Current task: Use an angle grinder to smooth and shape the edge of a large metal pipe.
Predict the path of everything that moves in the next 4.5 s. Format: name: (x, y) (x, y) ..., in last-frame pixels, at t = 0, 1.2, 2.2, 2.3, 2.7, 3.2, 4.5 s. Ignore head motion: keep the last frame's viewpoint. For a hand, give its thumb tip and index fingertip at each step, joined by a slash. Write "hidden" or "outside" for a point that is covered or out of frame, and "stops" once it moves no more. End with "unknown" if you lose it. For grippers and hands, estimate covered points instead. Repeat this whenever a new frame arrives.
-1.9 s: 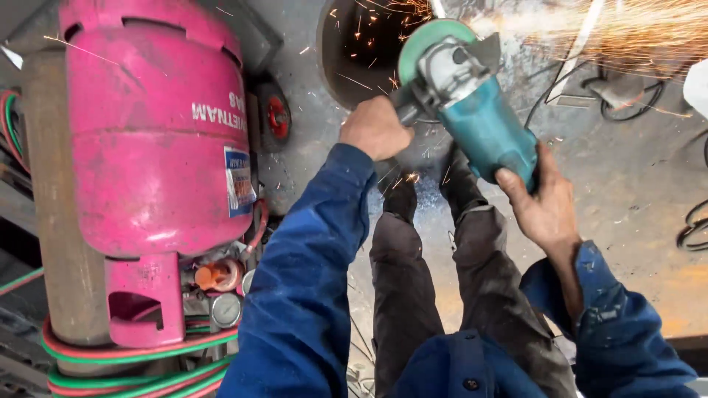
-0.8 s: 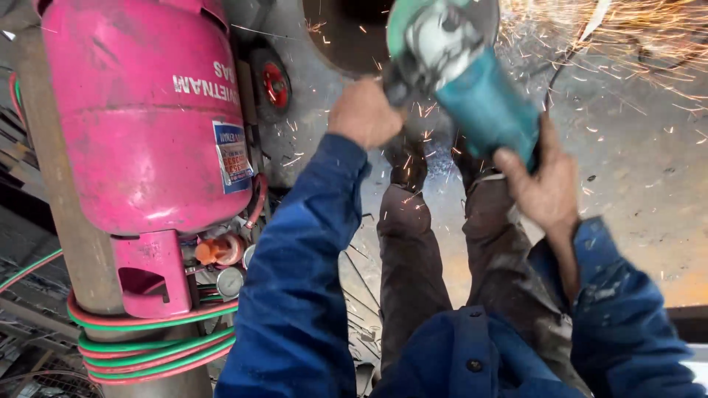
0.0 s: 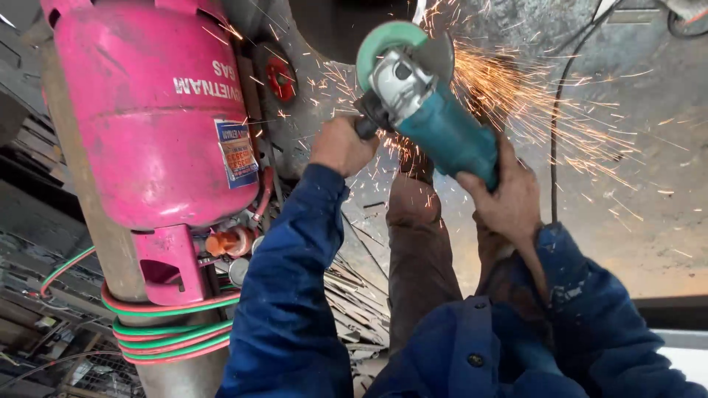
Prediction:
teal angle grinder: (426, 111) (432, 98) (428, 51) (440, 59) (414, 36) (402, 30) (398, 19)
left hand: (373, 148)/(362, 139) (379, 134)/(366, 124) (371, 87)/(352, 82) (377, 90)/(356, 81) (359, 71)/(341, 69) (351, 71)/(339, 63) (344, 57)/(334, 49)
right hand: (457, 182)/(496, 137) (463, 164)/(506, 120) (466, 115)/(510, 60) (469, 120)/(513, 67) (447, 98)/(492, 43) (439, 90)/(492, 33) (425, 78)/(476, 19)

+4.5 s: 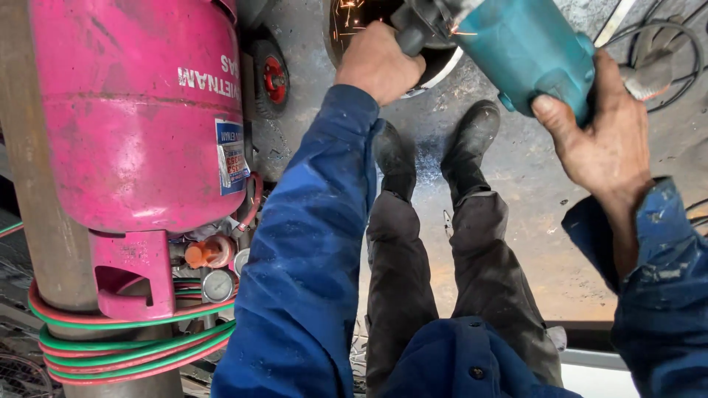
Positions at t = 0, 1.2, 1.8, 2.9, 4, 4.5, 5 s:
teal angle grinder: (509, 39) (545, 111) (531, 70) (524, 140) stops
large steel pipe: (382, 22) (382, 22) (382, 22) (400, 88) (398, 60) (403, 55) (406, 49)
left hand: (423, 66)/(405, 54) (500, 122)/(489, 108) (490, 68)/(483, 55) (407, 144)/(353, 122) (413, 141)/(358, 117) (415, 140)/(362, 114) (419, 132)/(373, 110)
right hand: (533, 109)/(589, 58) (596, 140)/(585, 132) (559, 89)/(561, 85) (474, 138)/(469, 98) (475, 48)/(461, 35) (476, 37)/(459, 29) (494, 33)/(478, 24)

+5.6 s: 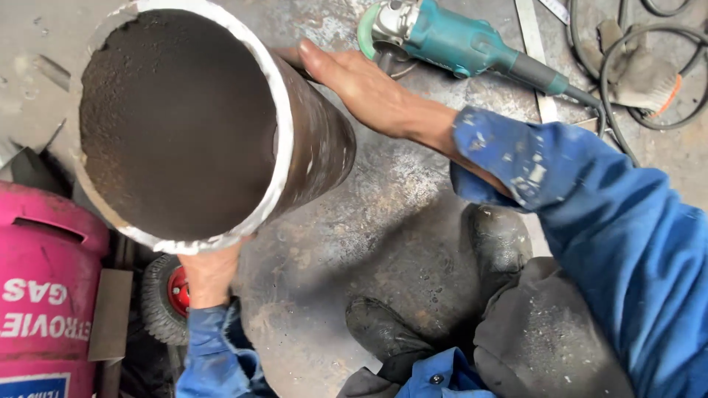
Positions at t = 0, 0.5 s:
teal angle grinder: (448, 39) (412, 4)
large steel pipe: (205, 127) (182, 122)
left hand: (245, 224)/(223, 204) (163, 212)/(151, 201)
right hand: (305, 53)/(278, 69) (489, 1)/outside

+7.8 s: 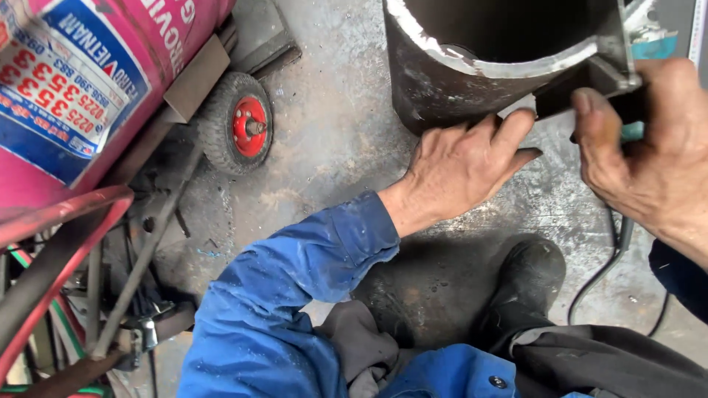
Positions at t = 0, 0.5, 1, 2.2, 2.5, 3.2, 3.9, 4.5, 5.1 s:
metal try square: (606, 61) (618, 41) (631, 21) (642, 8) outside (692, 18) outside outside outside
left hand: (529, 150)/(518, 116) (486, 159)/(472, 136) (476, 166)/(465, 144) (474, 181)/(466, 162) (470, 181)/(464, 161) (442, 177)/(451, 176) (446, 177)/(451, 181) (448, 178)/(452, 183) (455, 180)/(448, 172)

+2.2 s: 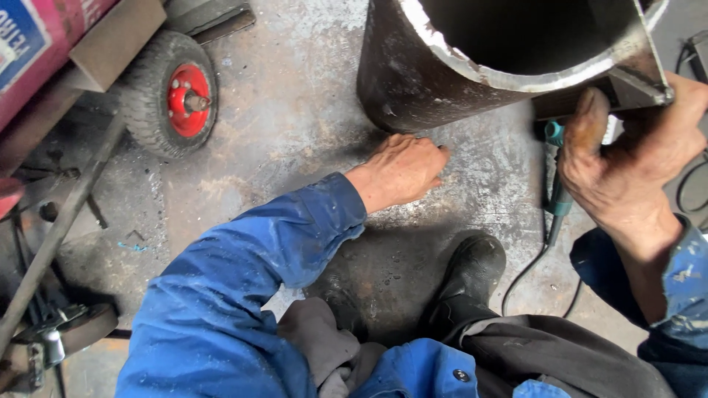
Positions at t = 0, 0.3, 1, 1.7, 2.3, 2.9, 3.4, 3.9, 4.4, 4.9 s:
metal try square: (628, 64) (621, 48) (620, 84) (613, 47) (617, 24) (621, 29) (642, 69) (622, 100) (649, 72) (668, 60)
left hand: (439, 181)/(434, 161) (434, 180)/(430, 159) (403, 169)/(410, 170) (405, 170)/(407, 175) (406, 171)/(407, 176) (413, 175)/(406, 165) (410, 170)/(404, 162) (393, 162)/(398, 164) (395, 166)/(396, 168) (400, 168)/(395, 167)
right hand: (602, 111)/(629, 82) (599, 98)/(643, 59) (633, 108)/(643, 93) (618, 91)/(658, 55) (614, 95)/(659, 55) (598, 89)/(642, 73) (602, 106)/(656, 72) (620, 127)/(663, 88) (622, 112)/(667, 72) (608, 107)/(651, 80)

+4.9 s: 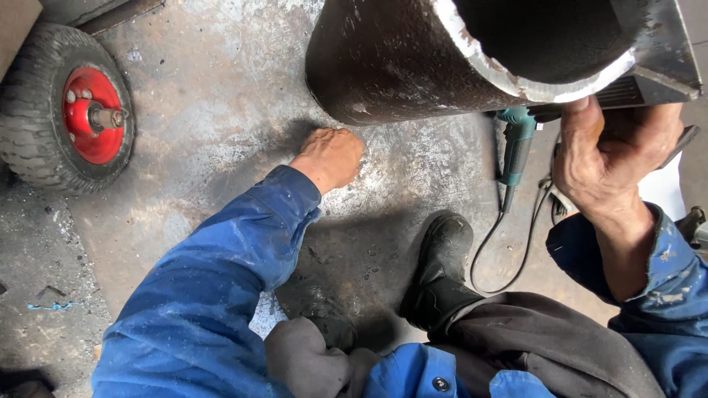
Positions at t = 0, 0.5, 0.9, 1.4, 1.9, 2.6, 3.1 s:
large steel pipe: (470, 57) (470, 57) (470, 57) (470, 57) (470, 57) outside outside
metal try square: (662, 64) (654, 61) (656, 30) (688, 59) (467, 166) (489, 166) (489, 166)
left hand: (348, 164)/(342, 164) (354, 171)/(345, 161) (355, 167)/(345, 160) (342, 164)/(330, 153) (334, 184)/(317, 166) (400, 137)/(365, 75) (327, 78)/(316, 26)
right hand: (573, 97)/(611, 65) (569, 93)/(609, 67) (572, 83)/(615, 52) (663, 67)/(650, 58) (469, 216)/(453, 211) (551, 30)/(516, 18) (531, 61)/(487, 51)

